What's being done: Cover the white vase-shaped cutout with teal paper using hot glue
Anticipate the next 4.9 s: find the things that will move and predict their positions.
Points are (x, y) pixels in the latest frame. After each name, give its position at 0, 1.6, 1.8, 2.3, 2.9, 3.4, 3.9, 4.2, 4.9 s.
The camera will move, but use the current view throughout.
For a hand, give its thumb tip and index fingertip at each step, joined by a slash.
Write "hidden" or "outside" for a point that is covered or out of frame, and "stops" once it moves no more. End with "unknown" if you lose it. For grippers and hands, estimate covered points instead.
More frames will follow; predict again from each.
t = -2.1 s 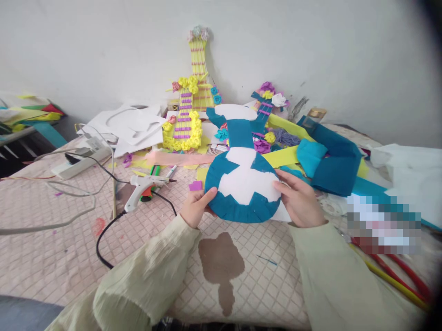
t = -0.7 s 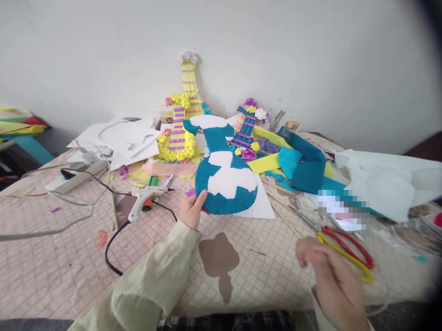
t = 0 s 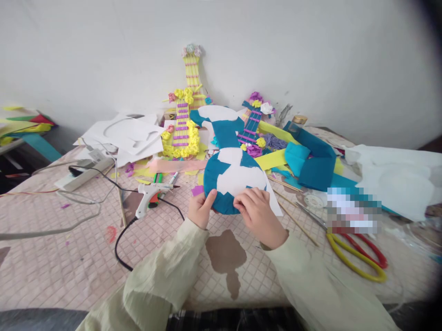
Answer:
teal and white vase-shaped cutout: (231, 164) (237, 164) (244, 167) (250, 175) (242, 185) (239, 191) (235, 195) (236, 197) (238, 199)
left hand: (217, 190)/(216, 208) (216, 192)/(216, 207) (225, 197)/(223, 213) (232, 205)/(240, 222) (230, 221)/(232, 234) (220, 224)/(230, 231) (226, 231)/(222, 219) (236, 238)/(226, 222) (231, 236)/(230, 231)

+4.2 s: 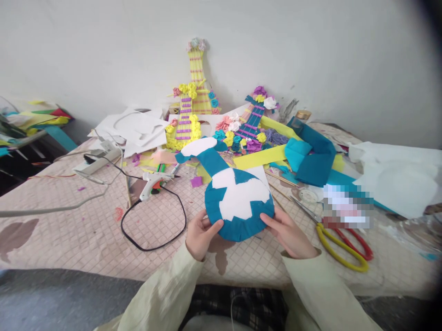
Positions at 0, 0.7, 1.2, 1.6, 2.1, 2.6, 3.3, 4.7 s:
left hand: (224, 220)/(218, 209) (220, 219)/(221, 216) (221, 220)/(222, 219) (218, 215)/(221, 218) (225, 220)/(225, 222) (219, 224)/(211, 211) (224, 227)/(218, 224) (229, 225)/(213, 230)
right hand: (262, 212)/(257, 199) (264, 214)/(258, 204) (265, 214)/(259, 203) (265, 214)/(259, 203) (265, 216)/(258, 206) (268, 215)/(262, 201) (270, 215)/(264, 200) (273, 215)/(270, 199)

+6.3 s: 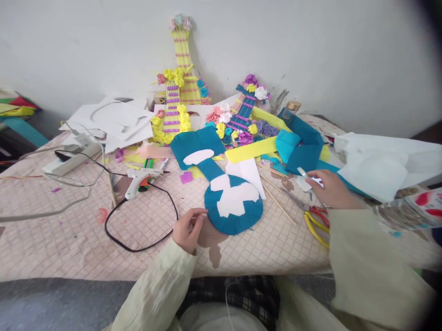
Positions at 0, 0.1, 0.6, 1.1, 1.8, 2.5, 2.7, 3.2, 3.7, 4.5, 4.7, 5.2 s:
small white tape roll: (303, 180) (301, 178) (241, 238) (242, 260) (239, 252) (234, 248) (238, 265) (238, 263) (246, 281) (251, 290) (246, 281) (224, 250)
left hand: (201, 215)/(206, 212) (200, 215)/(205, 212) (230, 239)/(241, 233) (234, 246)/(246, 248) (246, 261)/(246, 229) (242, 250)/(248, 234) (250, 267)/(248, 265) (251, 264)/(252, 254) (261, 278)/(258, 244) (259, 269)/(263, 246) (254, 262)/(258, 238) (236, 239)/(241, 216)
right hand: (306, 180)/(303, 178) (307, 183)/(302, 179) (257, 246)/(246, 241) (253, 247)/(247, 251) (250, 242)/(251, 248) (251, 239)/(252, 244) (252, 240)/(254, 246) (257, 232)/(258, 238) (252, 228)/(253, 231) (311, 190)/(307, 184) (328, 183)/(331, 178) (318, 227)/(318, 212)

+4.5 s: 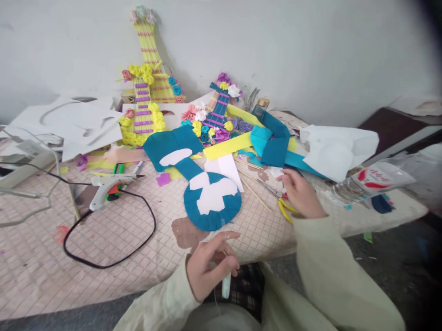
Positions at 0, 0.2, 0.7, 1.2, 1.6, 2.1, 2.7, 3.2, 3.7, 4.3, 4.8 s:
small white tape roll: (227, 281) (221, 274) (200, 249) (195, 232) (197, 231) (203, 236) (202, 238) (203, 225) (215, 232) (211, 228) (212, 234)
red and yellow scissors: (285, 203) (285, 203) (288, 204) (299, 218) (273, 235) (261, 231) (261, 230) (299, 205) (299, 213) stops
left hand: (235, 259)/(239, 236) (230, 254)/(234, 230) (212, 234)/(217, 212) (208, 231)/(211, 207) (204, 229)/(215, 209) (213, 238)/(220, 213) (214, 240)/(221, 215) (214, 229)/(203, 192) (226, 237)/(222, 196) (221, 229)/(210, 193) (225, 236)/(217, 199)
right hand: (280, 179)/(277, 174) (295, 171)/(297, 166) (289, 212)/(289, 198) (299, 223)/(302, 206) (269, 237)/(262, 215) (259, 234)/(252, 218) (260, 237)/(253, 219) (297, 207)/(305, 204) (224, 224)/(217, 218) (229, 226)/(227, 230) (226, 221)/(226, 226)

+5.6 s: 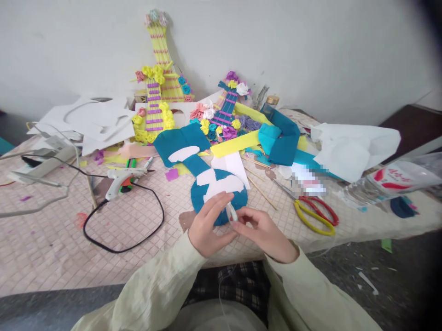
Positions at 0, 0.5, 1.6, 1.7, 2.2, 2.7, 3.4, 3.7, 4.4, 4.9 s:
small white tape roll: (231, 213) (277, 190) stops
strip of clear tape: hidden hidden (223, 226) (223, 226) (209, 221) stops
left hand: (237, 228)/(235, 198) (220, 224)/(228, 217) (218, 241)/(214, 238) (215, 238)/(212, 241) (203, 217)/(200, 222) (200, 214)/(197, 214) (202, 213)/(197, 215) (202, 214)/(192, 207) stops
right hand: (234, 223)/(232, 220) (263, 195)/(265, 189) (235, 230)/(234, 235) (234, 230)/(234, 237) (219, 225)/(220, 230) (214, 223)/(215, 232) (214, 223)/(215, 231) stops

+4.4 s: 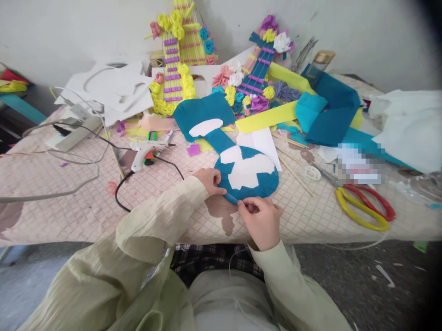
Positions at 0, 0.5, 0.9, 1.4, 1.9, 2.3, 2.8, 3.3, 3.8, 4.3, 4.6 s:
left hand: (226, 193)/(214, 185) (226, 192)/(215, 185) (223, 189)/(219, 184) (227, 193)/(227, 191) (227, 193)/(230, 194) (233, 197)/(229, 195) (237, 198)/(229, 196) (244, 202)/(229, 197) (247, 210)/(229, 194) (234, 195)/(227, 192) (234, 196)/(226, 192)
right hand: (241, 202)/(241, 208) (241, 202)/(242, 208) (241, 203)/(242, 209) (241, 202)/(242, 209) (241, 203)/(242, 209) (242, 202)/(242, 208) (258, 202)/(259, 206) (266, 203)/(265, 206) (270, 203)/(269, 205) (272, 205)/(270, 207) (239, 212)/(233, 202)

